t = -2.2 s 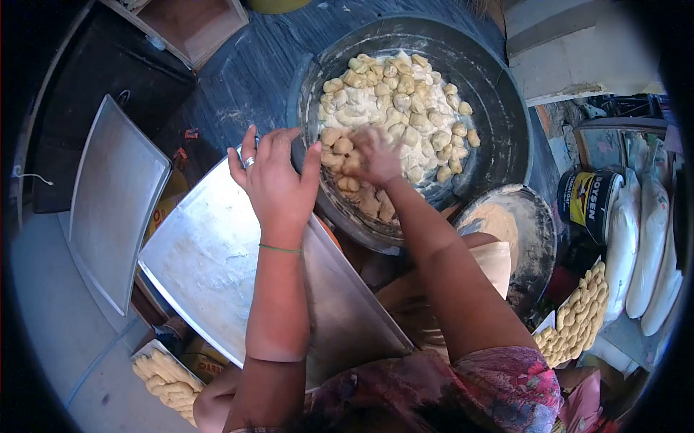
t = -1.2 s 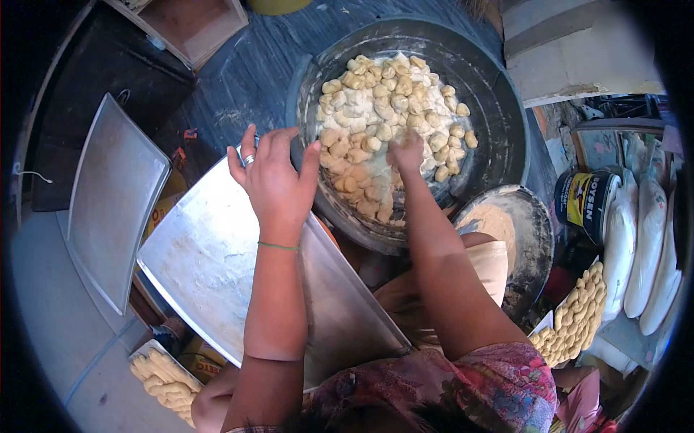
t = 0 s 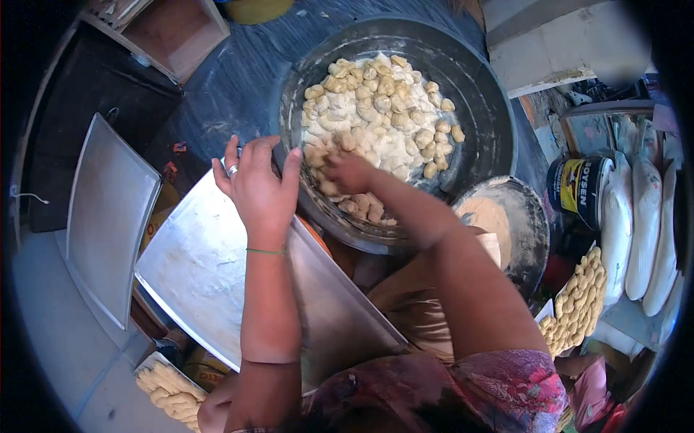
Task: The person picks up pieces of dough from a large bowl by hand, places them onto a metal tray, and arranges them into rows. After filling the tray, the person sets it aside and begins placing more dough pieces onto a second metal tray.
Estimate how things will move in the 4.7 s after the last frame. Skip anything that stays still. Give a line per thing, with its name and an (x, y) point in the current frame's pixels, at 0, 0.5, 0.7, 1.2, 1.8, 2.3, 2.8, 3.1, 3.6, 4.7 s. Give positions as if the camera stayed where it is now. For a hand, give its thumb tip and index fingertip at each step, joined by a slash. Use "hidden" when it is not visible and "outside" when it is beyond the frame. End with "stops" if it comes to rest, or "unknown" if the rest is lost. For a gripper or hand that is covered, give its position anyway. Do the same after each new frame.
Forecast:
right hand: (343, 180)/(330, 169) (375, 154)/(393, 147) (364, 162)/(377, 154) (380, 148)/(392, 142) (377, 155)/(393, 148) (378, 151)/(389, 145) (391, 155)/(408, 155) (348, 169)/(361, 156) (327, 176)/(332, 160) (365, 166)/(381, 143)

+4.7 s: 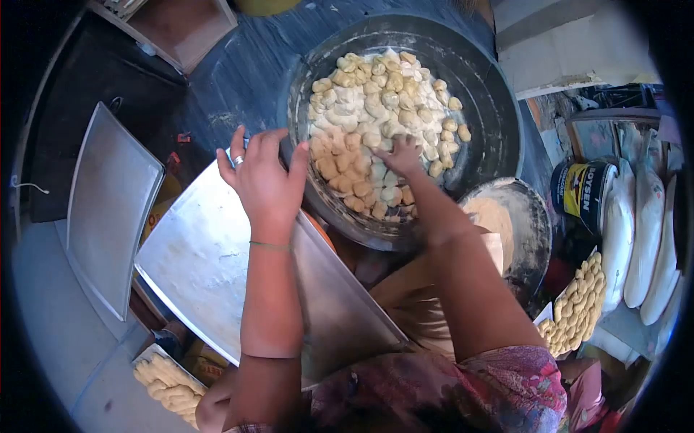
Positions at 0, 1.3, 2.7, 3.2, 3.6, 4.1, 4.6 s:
left hand: (303, 145)/(282, 134) (303, 144)/(284, 133) (205, 274)/(211, 245) (263, 301)/(237, 277) stops
right hand: (371, 162)/(388, 139) (342, 189)/(362, 160) (380, 220)/(389, 158) (357, 167)/(366, 131) (356, 202)/(390, 169) (371, 181)/(383, 164) (365, 213)/(352, 198)

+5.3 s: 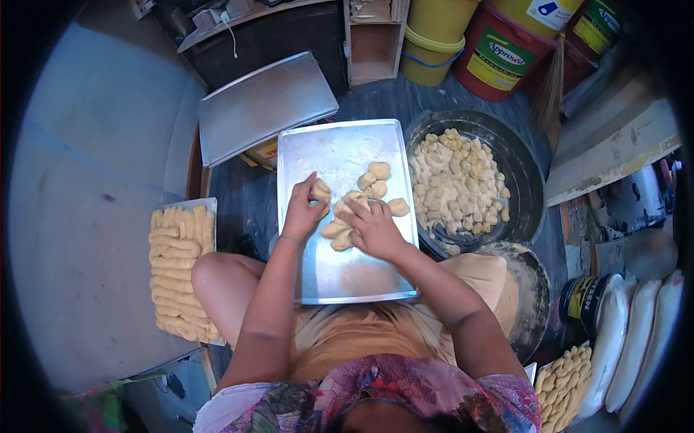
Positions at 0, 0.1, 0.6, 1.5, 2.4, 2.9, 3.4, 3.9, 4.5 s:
dough piece: hidden hidden hidden (360, 138) (374, 135) stops
left hand: (325, 200)/(319, 182) (324, 198)/(319, 181) (313, 163)/(307, 153) (329, 151)/(325, 138) (322, 151)/(317, 136) (312, 169)/(309, 160) (300, 177)/(296, 165) (334, 178)/(335, 164) (353, 173)/(358, 161)
right hand: (359, 234)/(345, 211) (359, 241)/(342, 218) (351, 156)/(350, 137) (351, 137)/(358, 133) (374, 140)/(374, 128) (352, 205)/(349, 191) (325, 197)/(334, 184) (352, 176)/(346, 163) (380, 174)/(379, 163)

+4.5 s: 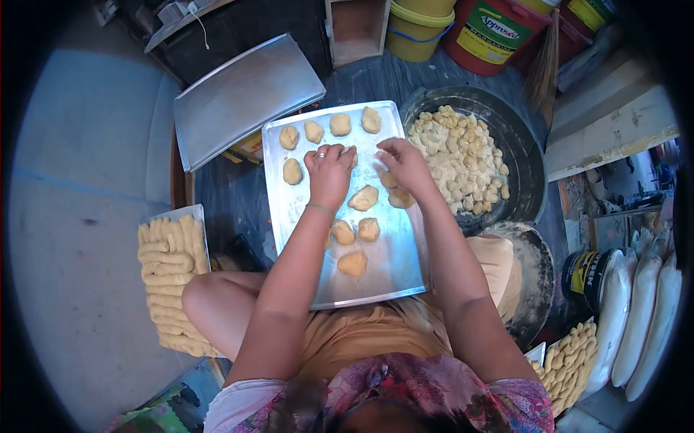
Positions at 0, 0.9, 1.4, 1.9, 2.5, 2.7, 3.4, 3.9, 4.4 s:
dough piece: (363, 198) (363, 198) (319, 190) (297, 202) stops
dough piece: hidden hidden (404, 202) (328, 177) (322, 200) stops
dough piece: (343, 233) (343, 233) (343, 233) (343, 233) (344, 225) (351, 194) stops
dough piece: (368, 228) (368, 228) (368, 228) (368, 228) (368, 228) (368, 228) (383, 183) stops
dough piece: (351, 263) (351, 263) (351, 263) (351, 263) (351, 263) (351, 263) (351, 263) (350, 268) (336, 229)
left hand: (350, 164)/(354, 150) (353, 163)/(345, 148) (316, 192)/(313, 183) (305, 212)/(295, 195) (318, 208)/(314, 191) (329, 207)/(330, 190) (348, 208)/(340, 185) (316, 252)/(312, 240) (317, 252)/(303, 240)
right hand: (380, 164)/(378, 151) (381, 163)/(376, 140) (404, 211)/(396, 195) (326, 184)/(329, 165) (345, 227)/(344, 212) (353, 198)/(353, 186) (384, 201)/(374, 178) (352, 278)/(349, 260) (331, 240)/(340, 225)

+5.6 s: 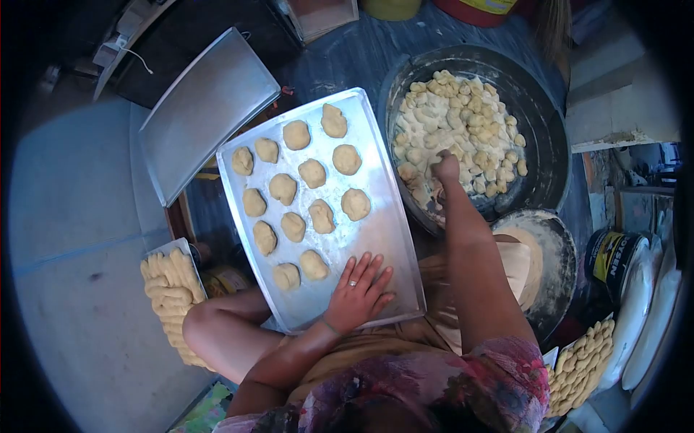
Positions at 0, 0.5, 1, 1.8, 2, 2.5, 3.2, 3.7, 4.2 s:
dough piece: hidden hidden (317, 295) (341, 266) (343, 260) stops
elongated dough piece: hidden hidden (353, 283) (362, 237) (365, 236) (369, 250) stops
dough piece: hidden hidden (341, 316) (341, 316) (341, 316) (341, 316) (327, 318) (303, 316) (301, 315)
left hand: (390, 296)/(390, 269) (378, 302)/(379, 282) (331, 301)/(323, 280) (341, 275)/(340, 258) (338, 269)/(338, 250) (327, 290)/(312, 272) (306, 315)/(307, 306) (285, 285)/(280, 267) (282, 299)/(276, 283)
right hand: (432, 164)/(438, 154) (434, 187)/(434, 173) (355, 290)/(345, 281) (360, 268)/(363, 243) (362, 262)/(364, 240) (356, 283)/(350, 262) (327, 325)/(317, 305) (301, 324)/(296, 312) (308, 328)/(294, 311)

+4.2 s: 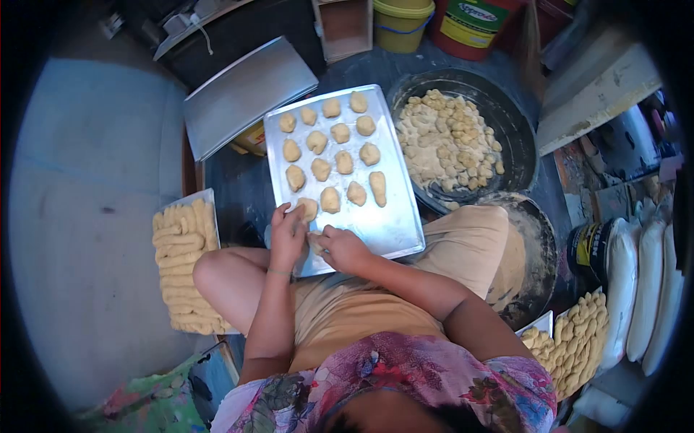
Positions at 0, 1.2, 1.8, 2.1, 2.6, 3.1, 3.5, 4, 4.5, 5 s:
dough piece: hidden hidden hidden (363, 214) (343, 241) stops
dough piece: hidden hidden (440, 143) (377, 213) (361, 221) (363, 230) stops
left hand: (303, 224)/(302, 207) (361, 229)/(365, 216) (363, 245)/(365, 235) (320, 236)/(319, 228) (342, 246)/(337, 234) (343, 244)/(345, 234) (359, 243)/(360, 231) (365, 247)/(371, 238) (328, 231)/(326, 220) (346, 244)/(341, 228)
right hand: (323, 252)/(312, 234) (407, 167)/(412, 155) (431, 150)/(433, 138) (372, 222)/(372, 203) (359, 234)/(359, 215) (364, 229)/(370, 218) (379, 222)/(386, 204) (389, 226)/(392, 214) (376, 193)/(380, 173) (374, 232)/(370, 208)

